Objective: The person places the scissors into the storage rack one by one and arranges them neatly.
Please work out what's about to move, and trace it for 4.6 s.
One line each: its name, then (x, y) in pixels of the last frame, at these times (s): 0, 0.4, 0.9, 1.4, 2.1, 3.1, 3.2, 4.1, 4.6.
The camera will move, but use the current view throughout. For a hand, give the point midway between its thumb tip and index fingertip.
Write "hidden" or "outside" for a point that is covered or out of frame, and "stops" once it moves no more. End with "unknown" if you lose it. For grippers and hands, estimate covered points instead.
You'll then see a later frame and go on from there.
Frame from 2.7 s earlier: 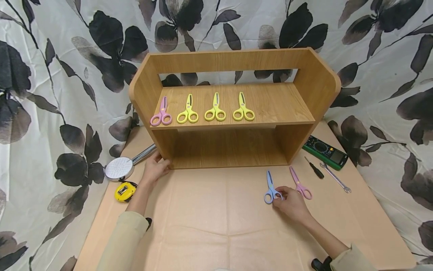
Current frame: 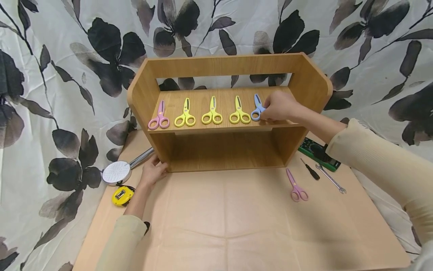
right hand: (264, 116) (264, 114) (263, 115) (264, 118) (281, 155) (292, 194) (294, 193) (298, 198) (295, 198)

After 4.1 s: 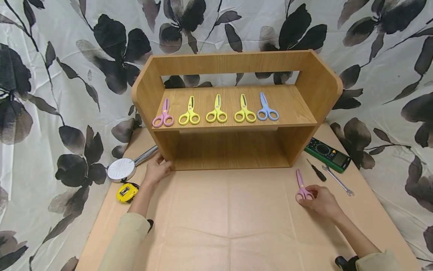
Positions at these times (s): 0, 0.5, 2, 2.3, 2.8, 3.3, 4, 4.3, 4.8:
pink scissors: (302, 187) (300, 188) (301, 185) (301, 176) (300, 147) (297, 112) (291, 108) stops
right hand: (304, 196) (301, 196) (305, 194) (304, 186) (305, 158) (300, 119) (293, 112) (292, 114) (295, 116)

